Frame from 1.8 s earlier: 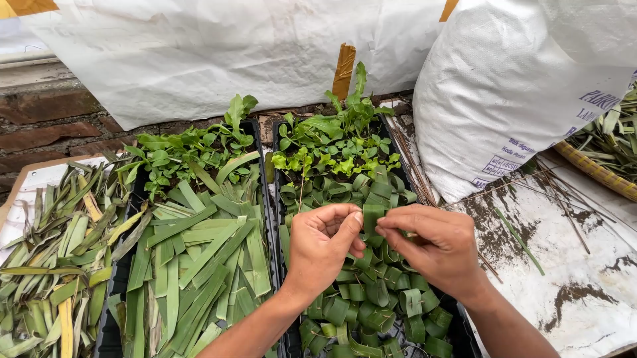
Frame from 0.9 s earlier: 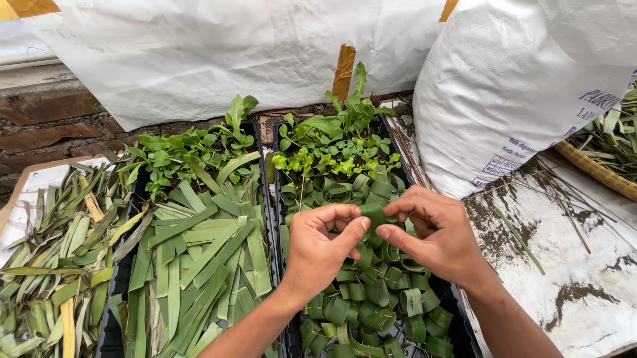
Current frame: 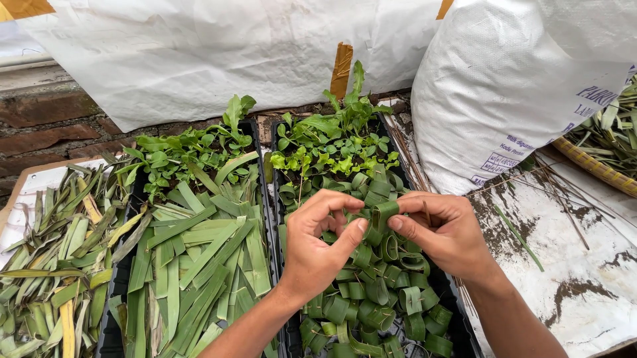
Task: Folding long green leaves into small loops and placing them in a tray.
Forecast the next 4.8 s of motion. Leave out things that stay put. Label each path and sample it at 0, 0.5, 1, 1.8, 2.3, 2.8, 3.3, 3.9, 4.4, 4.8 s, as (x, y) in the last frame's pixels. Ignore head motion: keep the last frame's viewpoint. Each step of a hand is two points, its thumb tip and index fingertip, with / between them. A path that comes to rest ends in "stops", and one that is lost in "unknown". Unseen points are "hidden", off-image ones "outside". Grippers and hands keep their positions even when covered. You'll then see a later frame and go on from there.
dark green leaf strip: (384, 213) (382, 213) (380, 218) (368, 212) (368, 224) (362, 219) (363, 213) (366, 211) (367, 226) (368, 227)
thin brown stick: hidden hidden hidden (472, 256) (464, 264) (460, 258) (456, 252) (462, 226) (453, 224) (450, 226)
left hand: (363, 221)/(362, 207) (381, 229)/(379, 215) (378, 231)/(379, 221) (369, 224)/(375, 212) (367, 232)/(370, 231) (361, 227)/(362, 228) (358, 219)/(365, 214) (353, 219)/(365, 217) (351, 232)/(365, 232) (354, 232)/(367, 234)
right hand: (391, 225)/(385, 213) (385, 226)/(382, 216) (389, 230)/(387, 225) (386, 231)/(385, 220) (381, 233)/(381, 234) (372, 227)/(375, 243) (374, 224)/(372, 217) (379, 217)/(376, 221) (379, 225)/(374, 235) (378, 227)/(377, 240)

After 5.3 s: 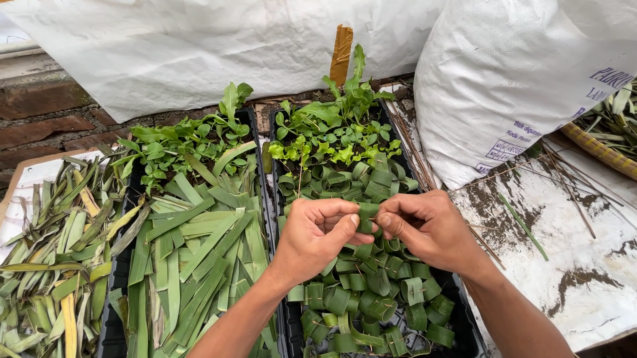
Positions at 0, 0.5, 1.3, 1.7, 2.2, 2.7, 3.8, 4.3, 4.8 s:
dark green leaf strip: (367, 217) (369, 218) (370, 220) (372, 219) (370, 208) (365, 202) (364, 203) (339, 188) (367, 207)
thin brown stick: (458, 225) (459, 229) (458, 210) (459, 213) (462, 214) hidden (450, 220) hidden hidden
left hand: (356, 221)/(369, 223) (355, 222)/(370, 226) (358, 223)/(369, 232) (358, 226)/(372, 228) (366, 219)/(367, 221) (363, 212)/(365, 221) (362, 212)/(365, 217) (340, 201)/(345, 196) (368, 220)/(369, 220)
right hand: (374, 213)/(379, 234) (375, 212)/(382, 239) (378, 216)/(382, 236) (377, 218)/(382, 237) (382, 214)/(376, 217) (376, 201)/(372, 210) (388, 202)/(374, 212) (504, 175)/(508, 186) (382, 223)/(383, 213)

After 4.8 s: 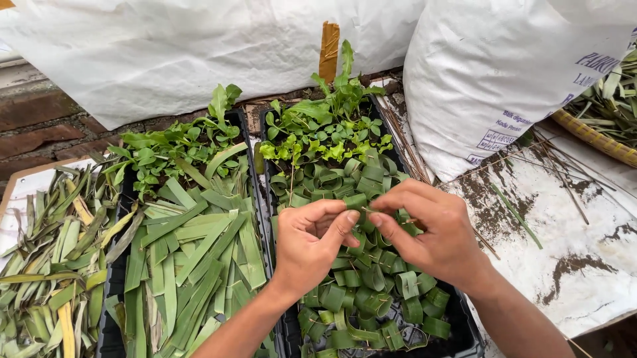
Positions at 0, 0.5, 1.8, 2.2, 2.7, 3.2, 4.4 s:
dark green leaf strip: (355, 203) (365, 213) hidden hidden hidden hidden hidden
green leaf strip: hidden hidden hidden (154, 271) (283, 217) (346, 208) (365, 207)
thin brown stick: hidden hidden (417, 185) (408, 191) (399, 216) (390, 242) hidden
left hand: (356, 216)/(357, 215) (357, 221)/(361, 212) (169, 285)/(165, 290) (147, 274)/(153, 268) (279, 215)/(283, 221) (341, 196)/(346, 176) (341, 209)/(349, 203)
right hand: (370, 218)/(370, 209) (372, 218)/(374, 218) (401, 192)/(397, 179) (395, 199)/(392, 192) (365, 228)/(361, 208) (363, 236)/(355, 233) (373, 217)/(373, 218)

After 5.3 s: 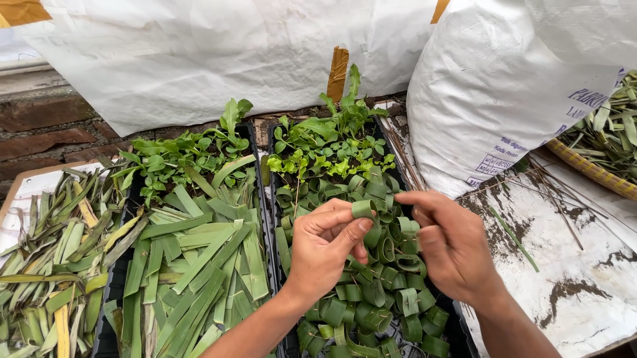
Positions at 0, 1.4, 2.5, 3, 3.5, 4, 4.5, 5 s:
green leaf strip: (361, 209) (369, 222) (366, 206) (368, 220) (370, 223) (376, 229) (372, 214) (369, 210)
thin brown stick: hidden (460, 269) (465, 254) (461, 228) (460, 201) (459, 201) hidden hidden
left hand: (369, 224)/(375, 212) (369, 231)/(372, 224) (360, 218)/(363, 203) (358, 223)/(366, 223) (360, 227)/(366, 226) (368, 232)/(375, 232) (367, 226)/(369, 220) (363, 219)/(365, 223)
right hand: (424, 230)/(398, 201) (381, 239)/(376, 232) (380, 223)/(377, 216) (383, 217)/(377, 226) (383, 217)/(386, 236) (380, 225)/(388, 249) (377, 229)/(377, 222) (376, 215)/(372, 224)

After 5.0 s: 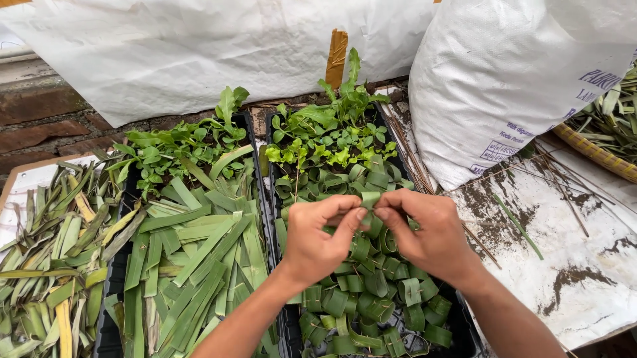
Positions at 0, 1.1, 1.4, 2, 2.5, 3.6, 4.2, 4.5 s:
green leaf strip: (370, 201) (382, 216) (380, 215) hidden hidden hidden hidden hidden
thin brown stick: hidden hidden hidden (464, 192) (470, 187) (449, 197) (441, 196) (440, 196)
left hand: (364, 210)/(366, 214) (371, 225)/(375, 219) (372, 224)/(374, 217) (306, 205)/(305, 184) (285, 208)/(290, 181) (211, 311)/(190, 288) (186, 275)/(175, 274) (179, 287)/(177, 276)
right hand: (377, 206)/(373, 214) (387, 217)/(379, 216) (386, 218)/(379, 217) (367, 212)/(374, 215) (394, 200)/(391, 177) (377, 218)/(367, 210) (375, 222)/(367, 214) (373, 224)/(368, 215)

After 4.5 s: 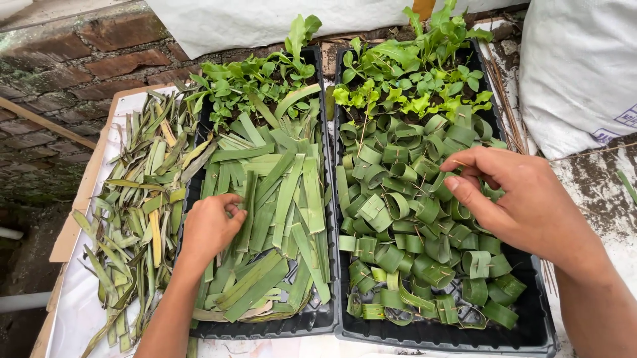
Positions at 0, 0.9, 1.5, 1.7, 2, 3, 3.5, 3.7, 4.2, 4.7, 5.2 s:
green leaf strip: (273, 177) (273, 177) (278, 168) (271, 180) (360, 135) (452, 157) (449, 154) (460, 158) (467, 146) (460, 138) (461, 138)
thin brown stick: (552, 159) (575, 160) (563, 160) (568, 160) (598, 162) (615, 150) (610, 150) (617, 146) (621, 146) stops
narrow green leaf strip: (248, 209) (246, 183) hidden hidden hidden hidden hidden hidden hidden hidden hidden
left hand: (243, 215)/(242, 205) (243, 183)/(242, 197) (269, 208)/(267, 205) (272, 180)/(273, 181) (354, 105)/(351, 95) (431, 136)/(463, 138) (442, 154)/(469, 160) (444, 153)/(481, 156) (461, 162)/(465, 152) (466, 162)/(464, 146) (470, 159)/(464, 146)
right hand: (452, 183)/(446, 172) (462, 185)/(453, 175) (449, 188)/(443, 178) (448, 187)/(442, 179) (442, 198)/(438, 160) (455, 172)/(452, 187) (461, 178)/(454, 198) (459, 173)/(457, 197) (464, 160)/(456, 167) (482, 144)/(482, 144) (483, 144)/(482, 152)

